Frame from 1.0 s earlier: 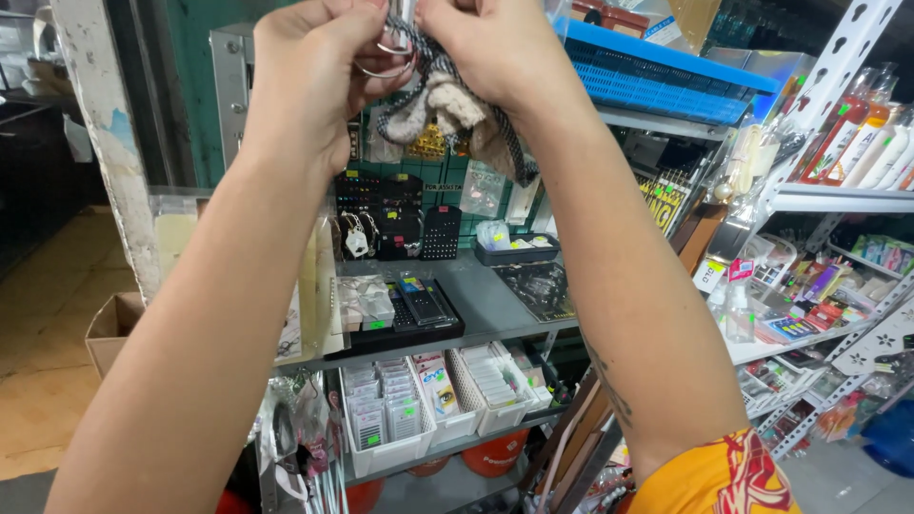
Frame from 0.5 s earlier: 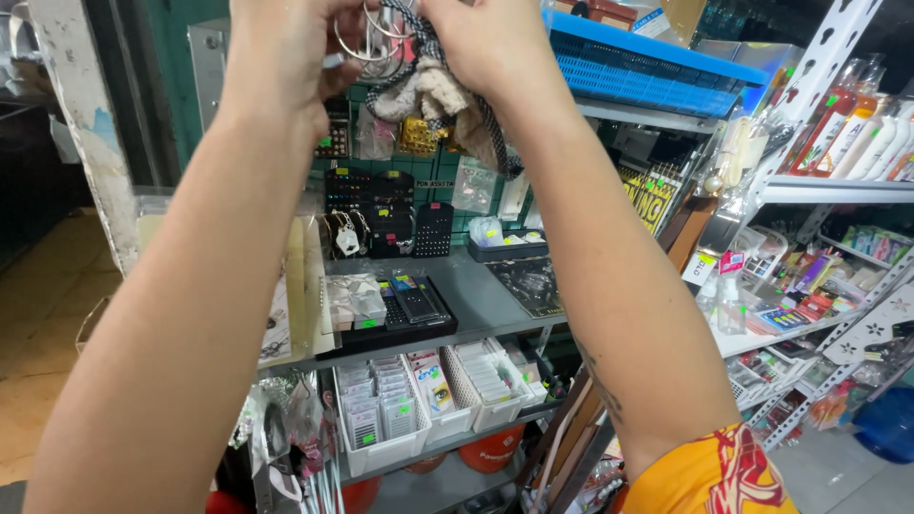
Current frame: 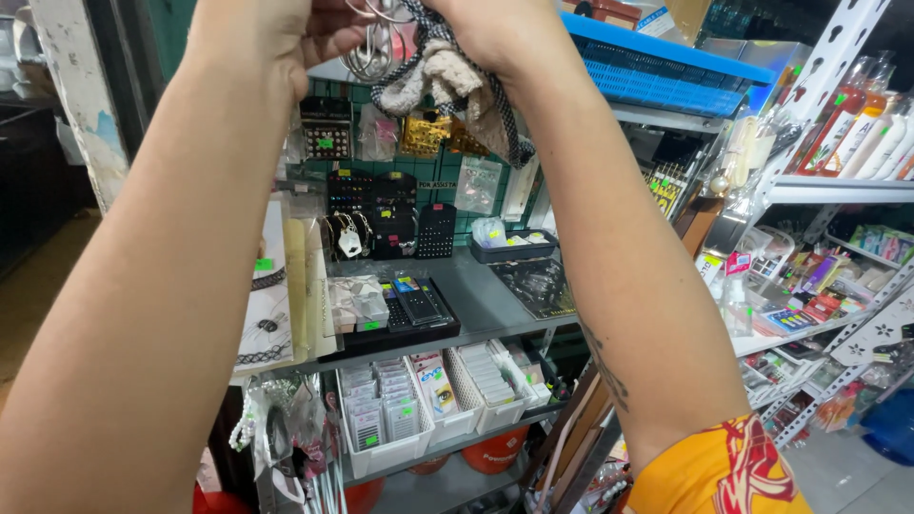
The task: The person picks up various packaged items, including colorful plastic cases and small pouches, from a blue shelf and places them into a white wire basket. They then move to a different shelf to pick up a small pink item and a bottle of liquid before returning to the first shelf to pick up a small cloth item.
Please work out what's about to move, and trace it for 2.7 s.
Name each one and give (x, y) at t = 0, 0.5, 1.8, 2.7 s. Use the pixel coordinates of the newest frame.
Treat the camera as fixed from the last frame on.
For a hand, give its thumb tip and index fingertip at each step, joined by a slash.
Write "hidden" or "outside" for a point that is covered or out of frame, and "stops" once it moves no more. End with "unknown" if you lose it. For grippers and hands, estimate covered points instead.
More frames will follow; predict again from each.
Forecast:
beige cloth with dark patterned trim: (450, 79) (441, 129) outside (801, 339)
left hand: outside (355, 54)/(365, 61) outside (803, 340)/(790, 329)
right hand: outside (406, 44)/(409, 43) outside outside

